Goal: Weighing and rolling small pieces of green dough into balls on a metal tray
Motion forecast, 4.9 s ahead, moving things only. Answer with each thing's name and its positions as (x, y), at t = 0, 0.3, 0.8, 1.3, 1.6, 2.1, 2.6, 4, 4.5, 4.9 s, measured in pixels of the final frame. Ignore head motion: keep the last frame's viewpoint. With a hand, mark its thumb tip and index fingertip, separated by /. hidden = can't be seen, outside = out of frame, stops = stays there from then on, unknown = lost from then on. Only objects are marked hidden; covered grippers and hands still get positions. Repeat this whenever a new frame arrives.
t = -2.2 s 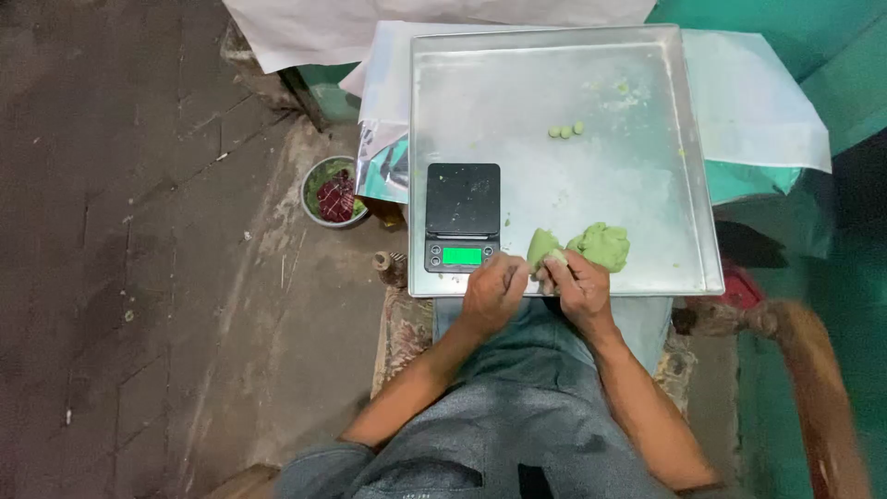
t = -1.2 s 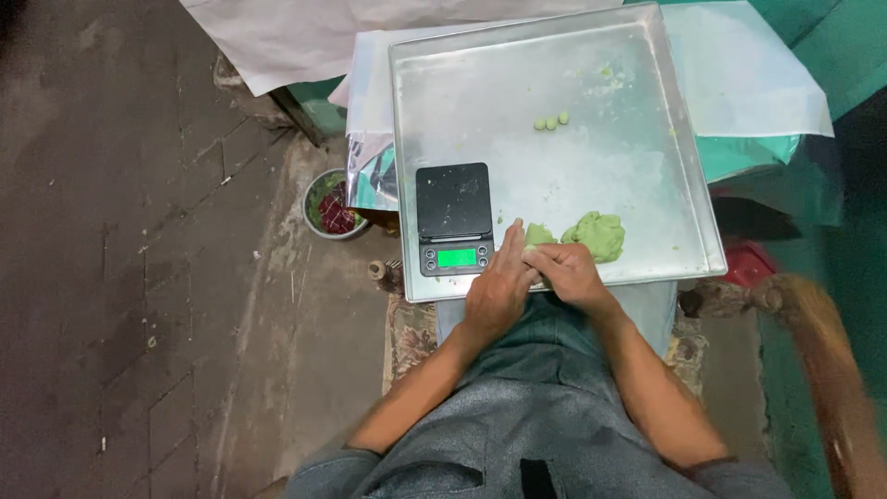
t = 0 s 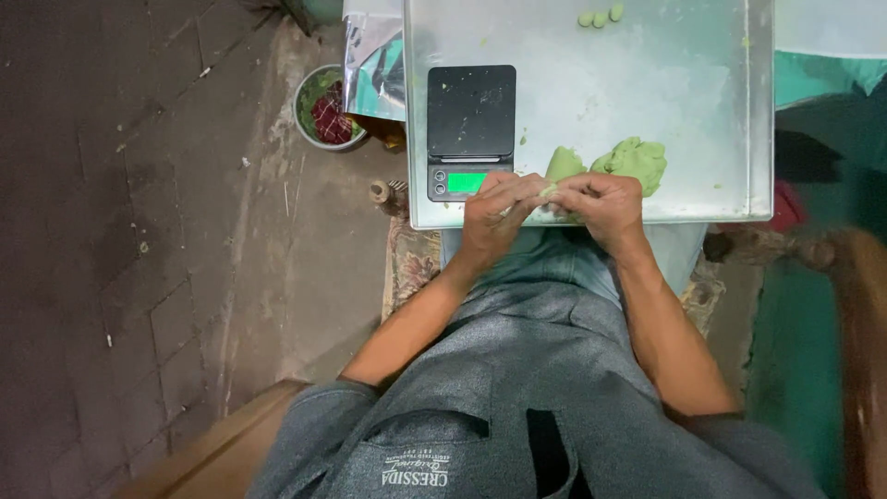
small green dough ball: (549, 191) (549, 189) (540, 171) (504, 106) (504, 106) (526, 139) (551, 187) (552, 192) (578, 178) (599, 167)
left hand: (542, 199)/(546, 189) (545, 195)/(539, 180) (535, 176)/(529, 166) (443, 109)/(447, 87) (475, 110)/(471, 83) (526, 145)/(522, 132) (537, 192)/(534, 176) (553, 194)/(536, 216) (550, 199)/(544, 217) (540, 189)/(556, 203)
right hand: (552, 192)/(555, 185) (550, 201)/(557, 176) (548, 200)/(568, 152) (563, 188)/(562, 164) (565, 186)/(563, 166) (561, 185)/(567, 159) (552, 193)/(560, 177) (542, 200)/(554, 191) (543, 197)/(549, 193) (592, 171)/(598, 141)

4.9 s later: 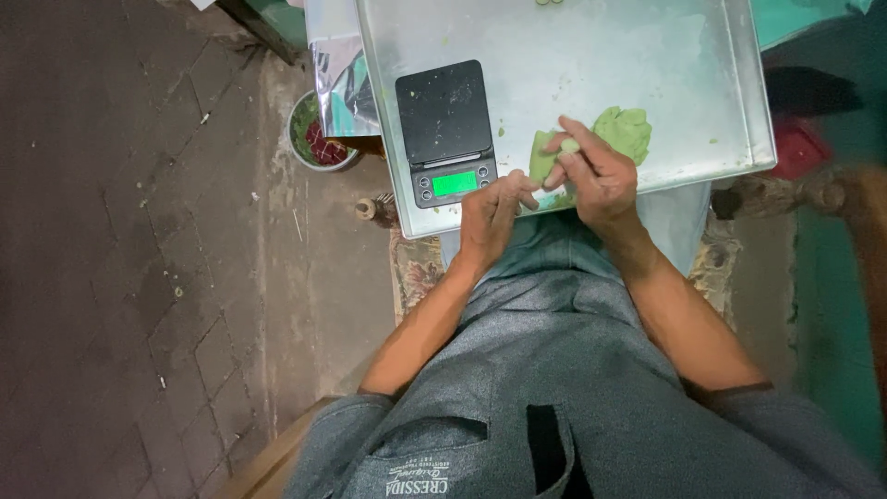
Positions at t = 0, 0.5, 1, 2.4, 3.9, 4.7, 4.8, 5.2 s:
left hand: (516, 179)/(536, 190) (522, 183)/(539, 200) (525, 183)/(539, 203) (532, 188)/(537, 210) stops
right hand: (566, 151)/(566, 120) (567, 149)/(556, 130) (555, 160)/(555, 139) (570, 141)/(555, 141) (556, 168)/(563, 150) (556, 160)/(553, 136) (558, 158)/(548, 149) (565, 154)/(555, 136)

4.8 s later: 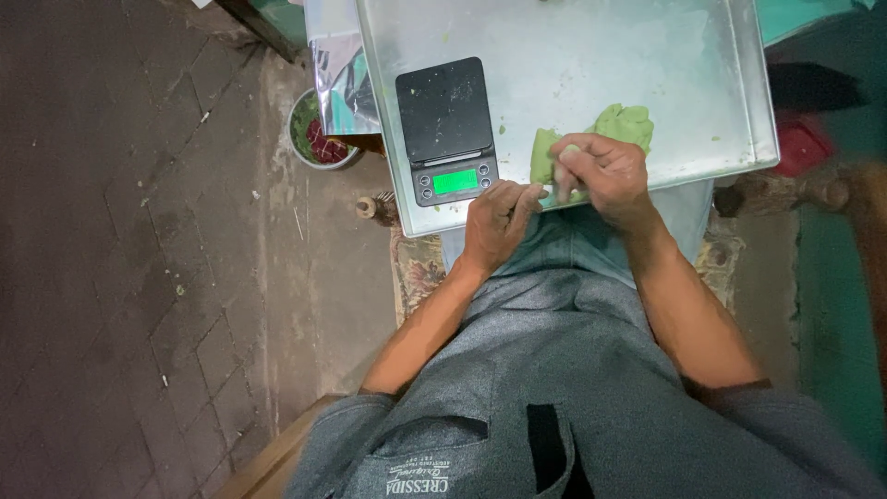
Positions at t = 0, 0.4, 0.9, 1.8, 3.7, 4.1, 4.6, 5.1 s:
left hand: (537, 189)/(537, 211) (537, 191)/(537, 211) (539, 191)/(538, 208) (540, 192)/(541, 205) (471, 155)/(531, 145) (461, 186)/(411, 93) (614, 150)/(617, 124) (587, 143)/(559, 114)
right hand: (560, 154)/(550, 145) (568, 151)/(558, 132) (567, 150)/(558, 148) (555, 156)/(555, 136) (484, 171)/(520, 87) (486, 135)/(455, 25) (549, 152)/(516, 96) (588, 161)/(570, 146)

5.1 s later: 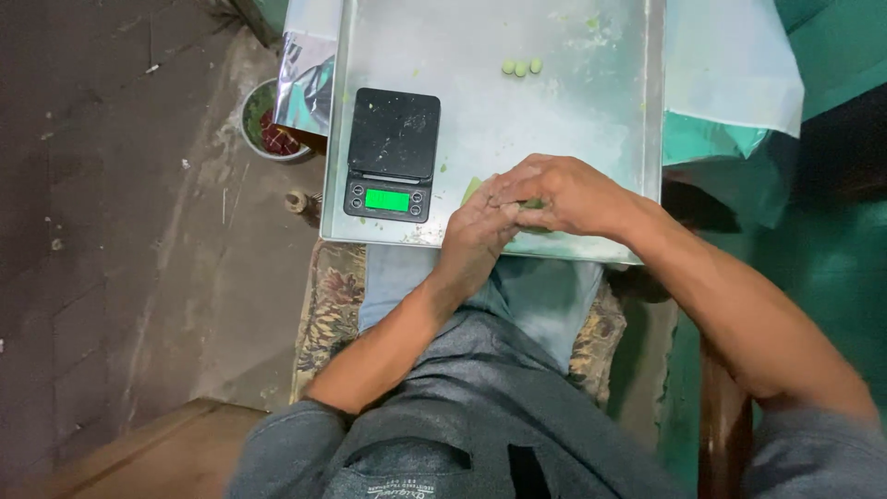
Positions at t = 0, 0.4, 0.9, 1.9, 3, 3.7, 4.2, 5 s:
small green dough ball: hidden (595, 172) (522, 91) stops
small green dough piece: hidden hidden hidden hidden hidden (490, 178) (410, 137) (495, 184)
short green dough log: (473, 189) hidden hidden (493, 200) (489, 211) (509, 194) stops
left hand: (516, 204)/(500, 172) (515, 216)/(507, 178) (490, 224)/(492, 180) (505, 217)/(481, 173) (499, 205)/(491, 193) (487, 192)/(483, 168) (390, 146)/(387, 110) (488, 188)/(491, 173)
right hand: (513, 219)/(502, 202) (587, 189)/(599, 178) (585, 132)/(582, 112) (513, 208)/(506, 186) (511, 179)/(517, 181) (500, 174)/(500, 170) (531, 154)/(532, 152) (508, 188)/(498, 172)

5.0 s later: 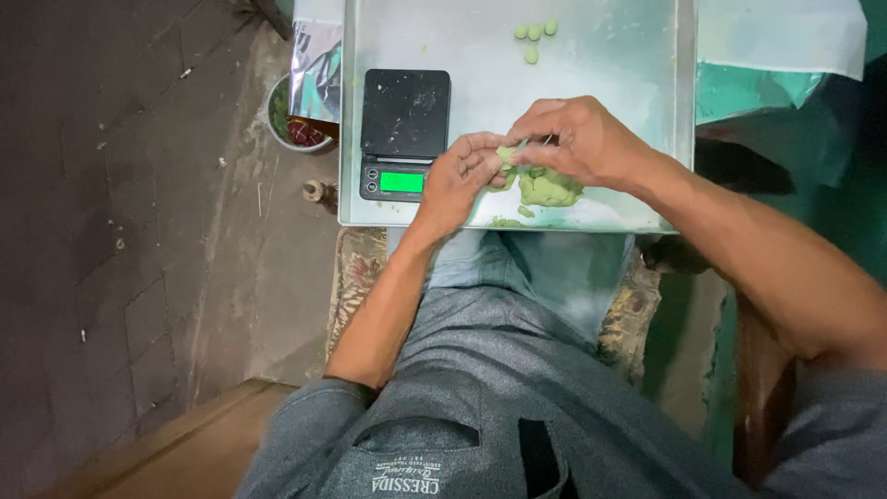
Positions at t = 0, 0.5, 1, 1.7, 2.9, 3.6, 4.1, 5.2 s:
small green dough piece: (506, 155) (505, 151) (494, 184) (502, 174) (499, 172) (498, 179) (500, 182) (498, 190)
left hand: (497, 159)/(501, 143) (502, 162)/(500, 153) (504, 191)/(495, 182) (501, 178)/(495, 165) (495, 179)/(495, 164) (486, 187)/(484, 157) (493, 185)/(491, 157) (488, 183)/(485, 144)
right hand: (516, 157)/(506, 142) (517, 160)/(510, 146) (552, 167)/(548, 174) (539, 174)/(533, 149) (505, 170)/(502, 171) (503, 190)/(511, 166) (497, 180)/(506, 175) (500, 203)/(495, 176)

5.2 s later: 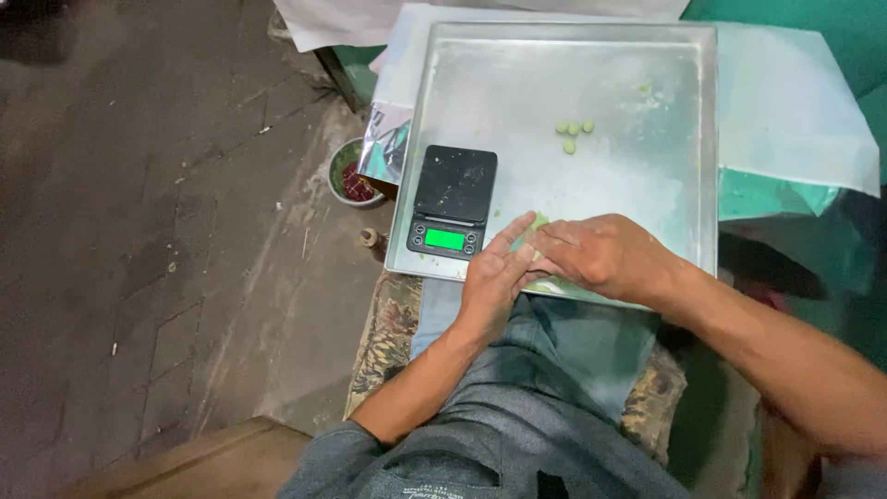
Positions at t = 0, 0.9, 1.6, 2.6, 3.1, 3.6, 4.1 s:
small green dough piece: (535, 255) (555, 233) (479, 189) hidden hidden hidden hidden
left hand: (527, 247)/(527, 214) (577, 242)/(554, 181) (489, 185)/(497, 178) (591, 241)/(614, 230) (546, 176)/(587, 202) (563, 205)/(577, 216) (429, 154)/(399, 163)
right hand: (538, 265)/(536, 241) (557, 205)/(559, 246) (634, 152)/(617, 182) (580, 171)/(590, 115) (577, 200)/(601, 119) (548, 164)/(608, 97) (688, 182)/(729, 184)

